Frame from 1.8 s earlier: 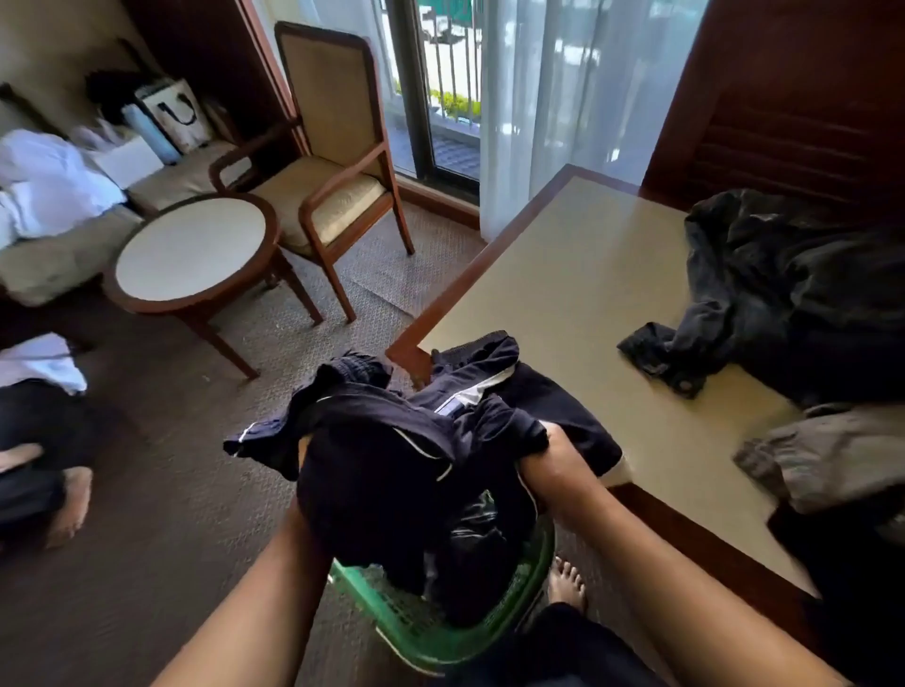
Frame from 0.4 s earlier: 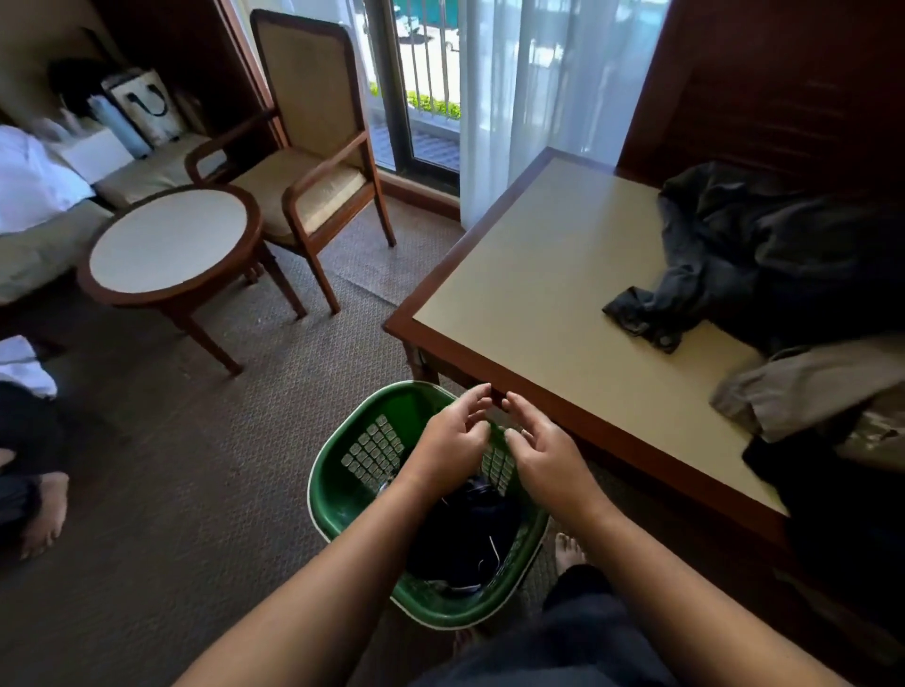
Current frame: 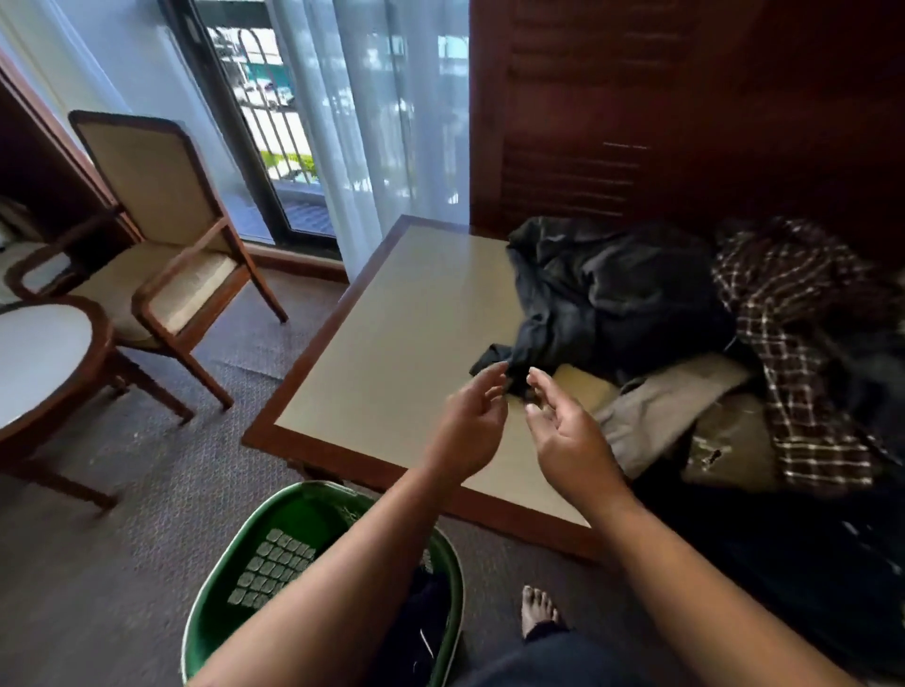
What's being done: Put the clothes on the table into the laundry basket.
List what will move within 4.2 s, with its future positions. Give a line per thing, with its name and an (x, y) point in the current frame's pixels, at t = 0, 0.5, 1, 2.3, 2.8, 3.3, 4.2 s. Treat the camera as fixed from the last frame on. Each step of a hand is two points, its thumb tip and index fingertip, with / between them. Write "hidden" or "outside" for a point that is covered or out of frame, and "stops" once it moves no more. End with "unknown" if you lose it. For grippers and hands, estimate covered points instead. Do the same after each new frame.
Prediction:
dark gray trousers: (611, 297) (611, 297) (599, 282) (407, 327) (285, 408) (128, 514) (218, 635)
left hand: (501, 401)/(509, 371) (603, 309)/(602, 286) (590, 304)/(590, 284) unknown
right hand: (530, 406)/(530, 368) (637, 289)/(650, 263) (637, 286)/(636, 278) (484, 315)/(489, 268) unknown

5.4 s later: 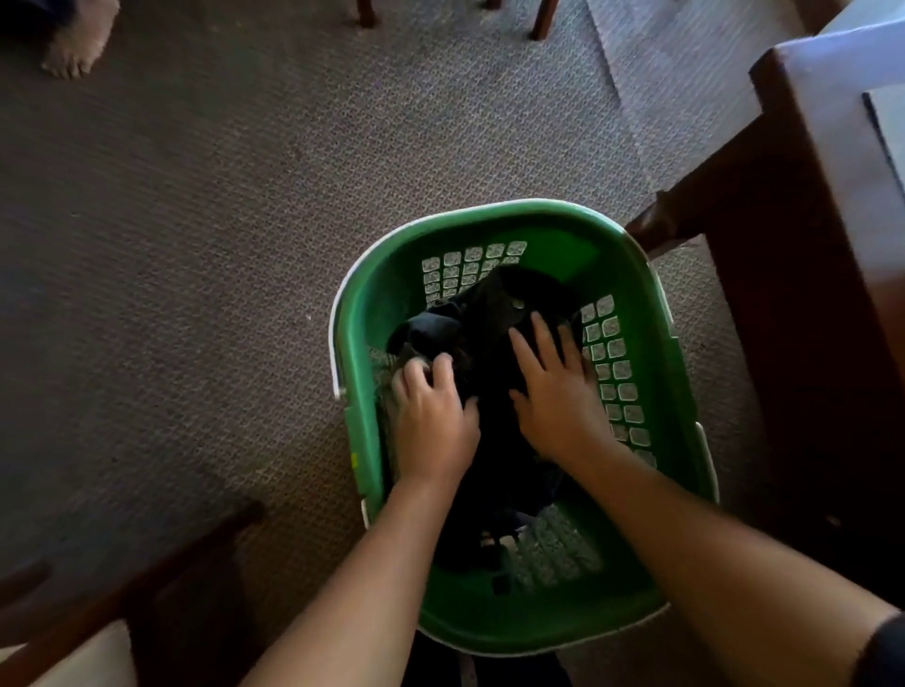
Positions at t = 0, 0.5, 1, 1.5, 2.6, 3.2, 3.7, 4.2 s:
left hand: (476, 402)/(446, 365) (473, 400)/(466, 340) (471, 399)/(466, 342) (483, 478)/(474, 443) (712, 617)/(727, 495) unknown
right hand: (514, 392)/(518, 330) (507, 400)/(497, 347) (504, 393)/(495, 346) (510, 474)/(502, 429) outside/(812, 607) unknown

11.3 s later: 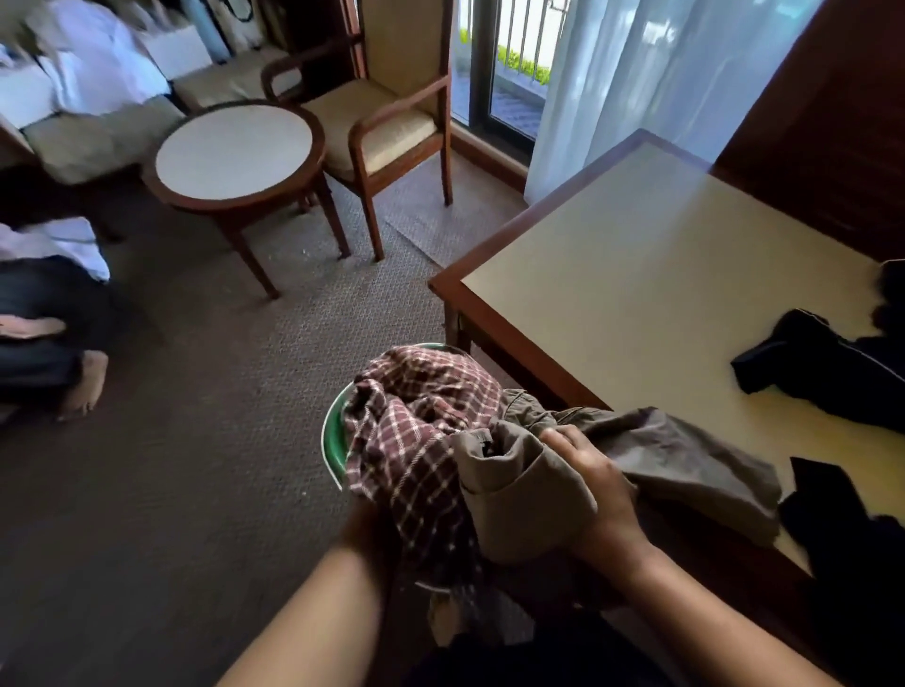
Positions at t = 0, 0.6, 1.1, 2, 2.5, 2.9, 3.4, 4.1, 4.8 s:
khaki trousers: hidden (486, 503) (460, 473) (458, 433) stops

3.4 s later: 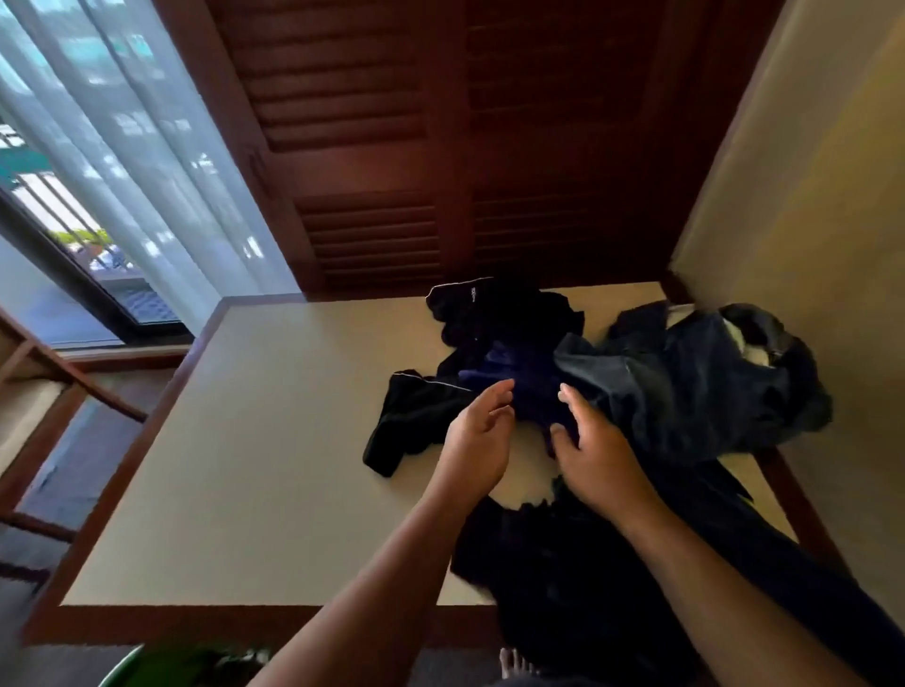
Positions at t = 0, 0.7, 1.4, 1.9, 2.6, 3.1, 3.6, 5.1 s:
royal blue garment: (523, 375) (526, 386) (544, 384) (528, 374) (450, 432) (422, 494) (373, 548) outside
teal and black garment: (566, 574) (566, 574) (566, 574) (566, 574) (547, 558) (546, 462) (499, 543) outside
left hand: (508, 408)/(513, 380) (519, 412)/(514, 385) (534, 374)/(551, 371) (488, 369)/(512, 369) (437, 433)/(459, 418) (401, 490)/(428, 472) (365, 543)/(382, 533) outside
right hand: (553, 424)/(561, 382) (571, 433)/(566, 424) (551, 428)/(568, 366) (576, 350)/(566, 332) (541, 537)/(581, 462) (552, 416)/(559, 388) (496, 632)/(480, 513) outside

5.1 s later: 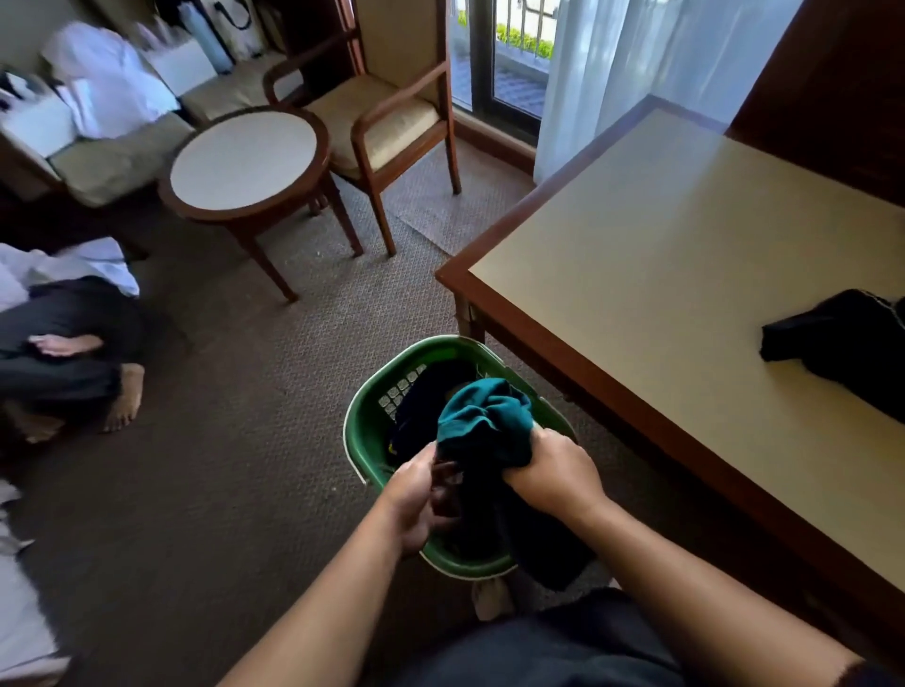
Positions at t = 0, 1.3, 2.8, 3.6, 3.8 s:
teal and black garment: (498, 453) (519, 505) hidden hidden hidden
black shorts with white piping: (846, 340) (846, 340) (891, 353) (844, 364) (890, 361)
left hand: (441, 438)/(463, 453) (587, 387)/(605, 363) outside outside outside
right hand: (498, 465)/(511, 439) (614, 406)/(618, 350) outside outside outside

